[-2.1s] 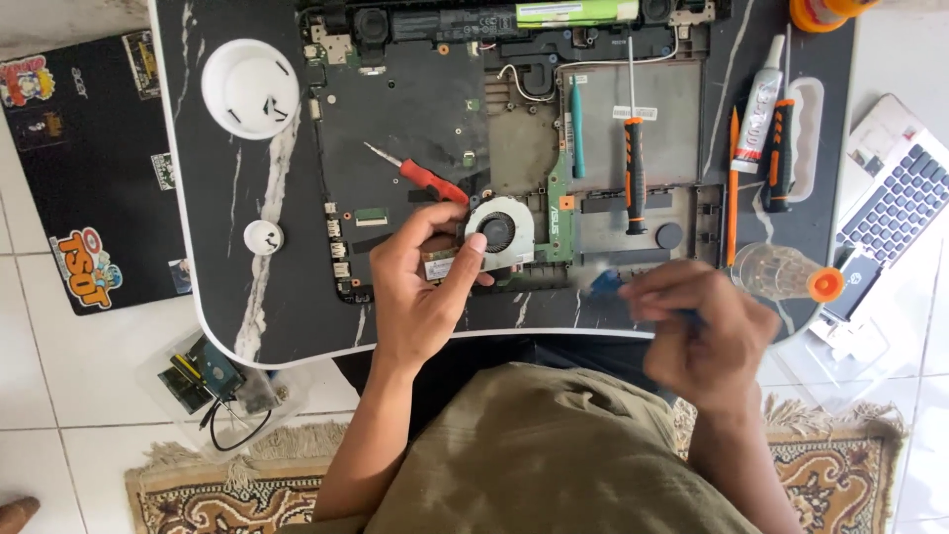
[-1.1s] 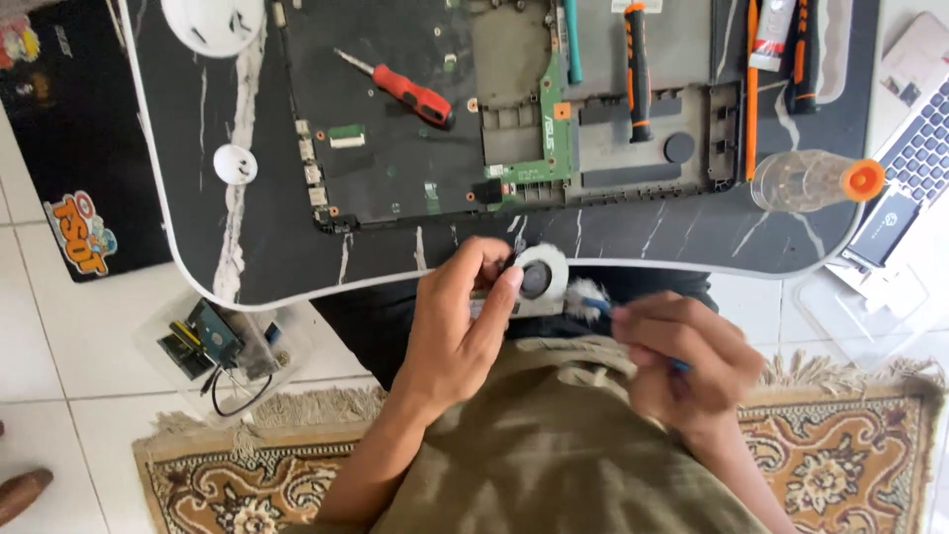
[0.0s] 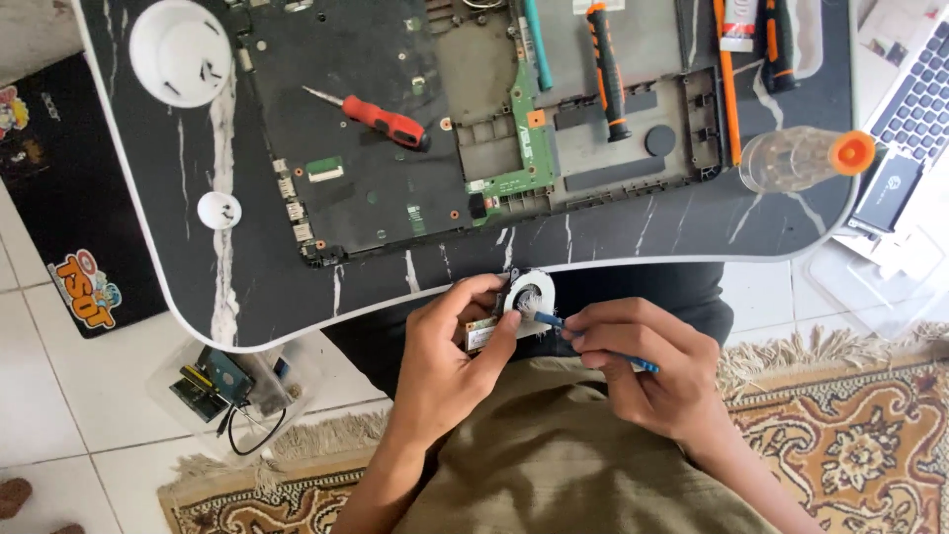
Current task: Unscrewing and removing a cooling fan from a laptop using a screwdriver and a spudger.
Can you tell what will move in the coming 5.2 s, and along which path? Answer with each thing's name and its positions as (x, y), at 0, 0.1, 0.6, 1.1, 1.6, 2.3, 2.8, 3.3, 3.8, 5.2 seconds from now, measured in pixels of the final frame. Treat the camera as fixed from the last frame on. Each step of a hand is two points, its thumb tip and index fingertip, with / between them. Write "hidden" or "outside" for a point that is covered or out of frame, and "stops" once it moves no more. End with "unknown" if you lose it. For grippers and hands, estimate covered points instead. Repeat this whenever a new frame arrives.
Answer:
silver laptop cooling fan with attached wireless card: (525, 303) (529, 304) (523, 312) (680, 269) (742, 234) (721, 244) (721, 244) (721, 237) (709, 219) (708, 217)
small blue cleaning brush: (589, 335) (595, 336) (614, 356) (780, 323) (834, 310) (758, 314) (779, 300) (782, 295) (753, 294) (764, 277)
left hand: (519, 317)/(511, 291) (520, 320)/(513, 288) (507, 315)/(490, 295) (704, 231)/(686, 228) (763, 204)/(710, 219) (738, 200)/(710, 224) (732, 194)/(705, 225) (730, 180)/(708, 219) (753, 162)/(710, 194) (747, 162)/(706, 193)
right hand: (599, 333)/(586, 352) (607, 336)/(590, 349) (639, 345)/(607, 361) (805, 331)/(753, 322) (870, 303)/(817, 309) (771, 325)/(726, 331) (802, 308)/(745, 318) (796, 297)/(746, 310) (772, 303)/(718, 305) (778, 290)/(729, 296)

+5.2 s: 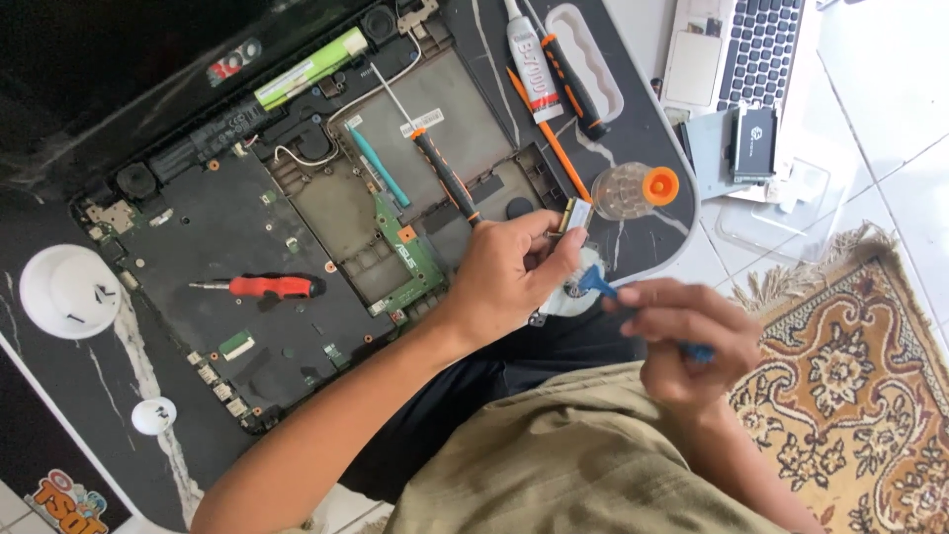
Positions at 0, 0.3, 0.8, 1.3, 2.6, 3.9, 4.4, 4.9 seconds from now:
silver laptop cooling fan with attached wireless card: (574, 282) (590, 276) (596, 274) (598, 275) (623, 279) (624, 282) (624, 282) (609, 290)
small blue cleaning brush: (642, 310) (657, 319) (654, 317) (651, 327) (654, 362) (652, 362) (657, 366) (663, 347)
left hand: (581, 234)/(569, 258) (595, 250)/(600, 239) (569, 269)/(590, 185) (568, 272)/(586, 195) (575, 293)/(596, 313) (593, 311)/(588, 320) (584, 300)/(603, 311) (602, 290)/(604, 260)
right hand: (659, 316)/(620, 338) (660, 310)/(631, 339) (652, 325)/(633, 334) (658, 323)/(632, 349) (638, 366)/(633, 375) (654, 364)/(631, 372) (657, 365)/(638, 376) (687, 347)/(645, 360)

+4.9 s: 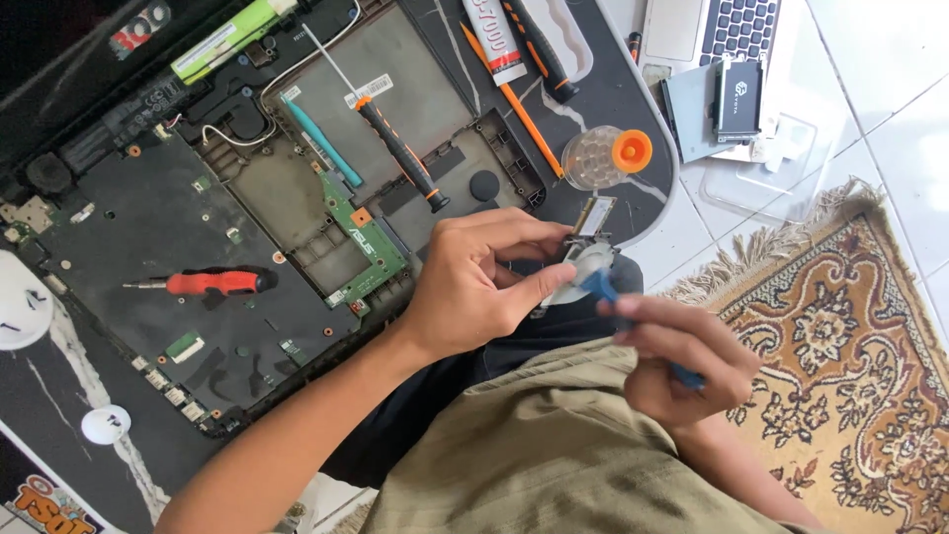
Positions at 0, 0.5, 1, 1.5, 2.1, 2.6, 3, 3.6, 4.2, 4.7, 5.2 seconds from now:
silver laptop cooling fan with attached wireless card: (580, 270) (579, 268) (579, 264) (571, 262) stops
small blue cleaning brush: (639, 326) (634, 321) (662, 291) (634, 309) (634, 299) (636, 304) (637, 293) (634, 304) (631, 298) (637, 298) (629, 306)
left hand: (572, 270)/(573, 238) (569, 262)/(568, 229) (569, 258)/(573, 232) (566, 255)/(562, 229) (558, 247)/(556, 224) (548, 246)/(545, 217) (555, 248)/(551, 219) stops
right hand: (664, 325)/(620, 341) (653, 315)/(605, 327) (683, 285)/(641, 311) (661, 293)/(611, 328) (662, 311)/(610, 317) (650, 300)/(596, 329) (650, 293)/(598, 322) (643, 306)/(599, 332) (653, 300)/(599, 322) (641, 282)/(604, 324) (648, 296)/(593, 334)

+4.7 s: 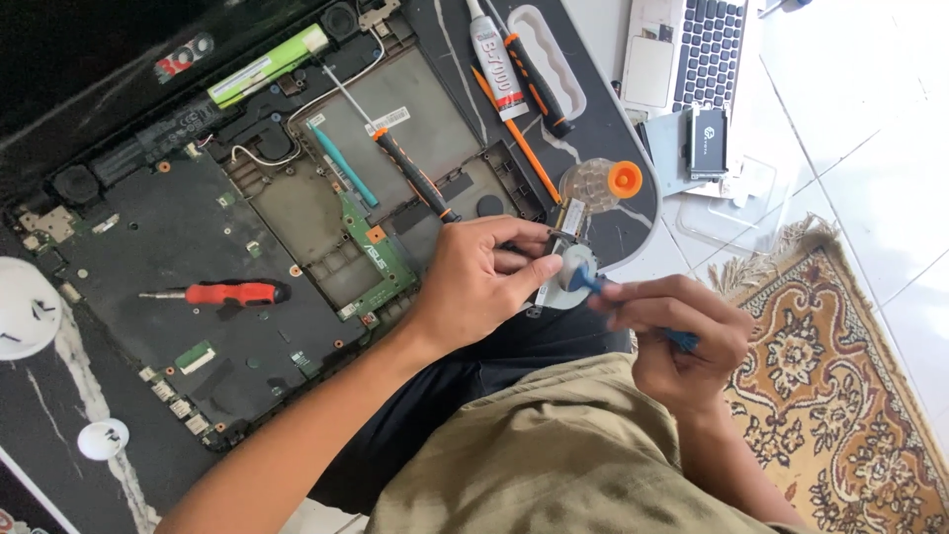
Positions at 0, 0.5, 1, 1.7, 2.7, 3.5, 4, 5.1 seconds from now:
small blue cleaning brush: (632, 307) (625, 314) (613, 312) (633, 285) (685, 298) (634, 309) (646, 310) (633, 290)
right hand: (635, 293)/(603, 331) (641, 306)/(593, 340) (626, 312)/(581, 337) (653, 290)/(615, 297) (694, 297)/(666, 292) (641, 305)/(618, 316) (661, 304)/(617, 305) (649, 292)/(606, 308)

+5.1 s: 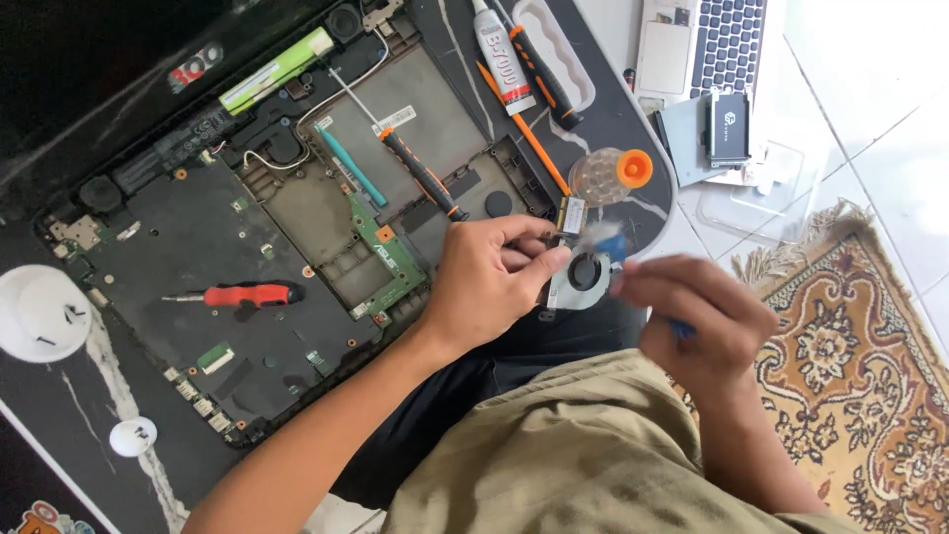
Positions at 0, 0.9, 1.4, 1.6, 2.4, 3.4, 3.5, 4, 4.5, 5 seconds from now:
small blue cleaning brush: (644, 283) (641, 282) (657, 280) (632, 307) (648, 292) (645, 303) (622, 343) (613, 340) (619, 331) (629, 314)
right hand: (661, 285)/(616, 303) (659, 291)/(624, 306) (687, 275)/(628, 288) (667, 310)/(612, 319) (682, 298)/(630, 307) (679, 309)/(620, 311) (652, 335)/(602, 360) (633, 333)/(593, 355) (641, 318)/(597, 343) (643, 324)/(611, 332)

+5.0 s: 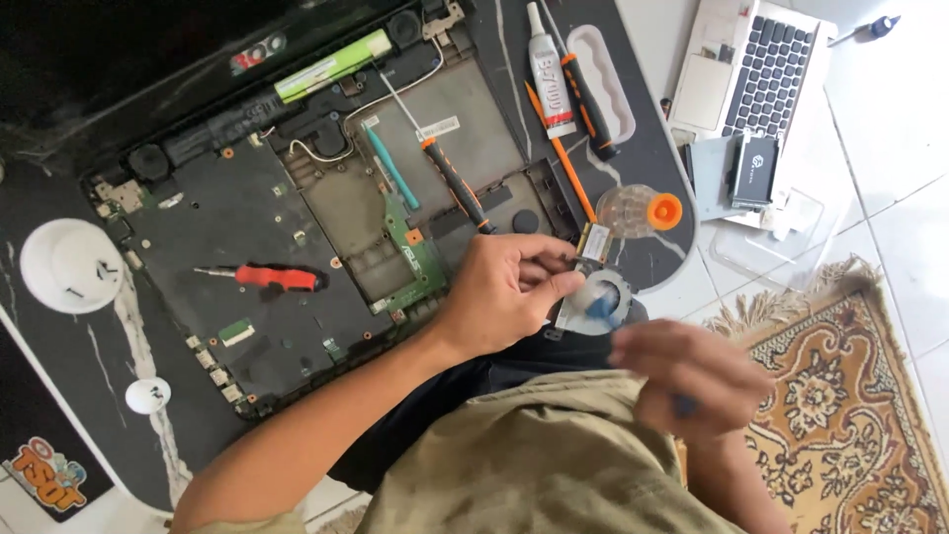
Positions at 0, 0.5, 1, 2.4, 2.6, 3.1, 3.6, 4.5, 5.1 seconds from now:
small blue cleaning brush: (639, 350) (646, 338) (665, 332) (676, 372) (655, 365) (662, 342) (631, 343) (650, 343) (656, 340)
right hand: (651, 361)/(620, 364) (654, 346)/(665, 360) (687, 346)/(647, 348) (697, 380)/(652, 379) (688, 377)/(643, 378) (687, 347)/(642, 347) (650, 345)/(608, 354) (674, 356)/(627, 366) (680, 351)/(635, 366)

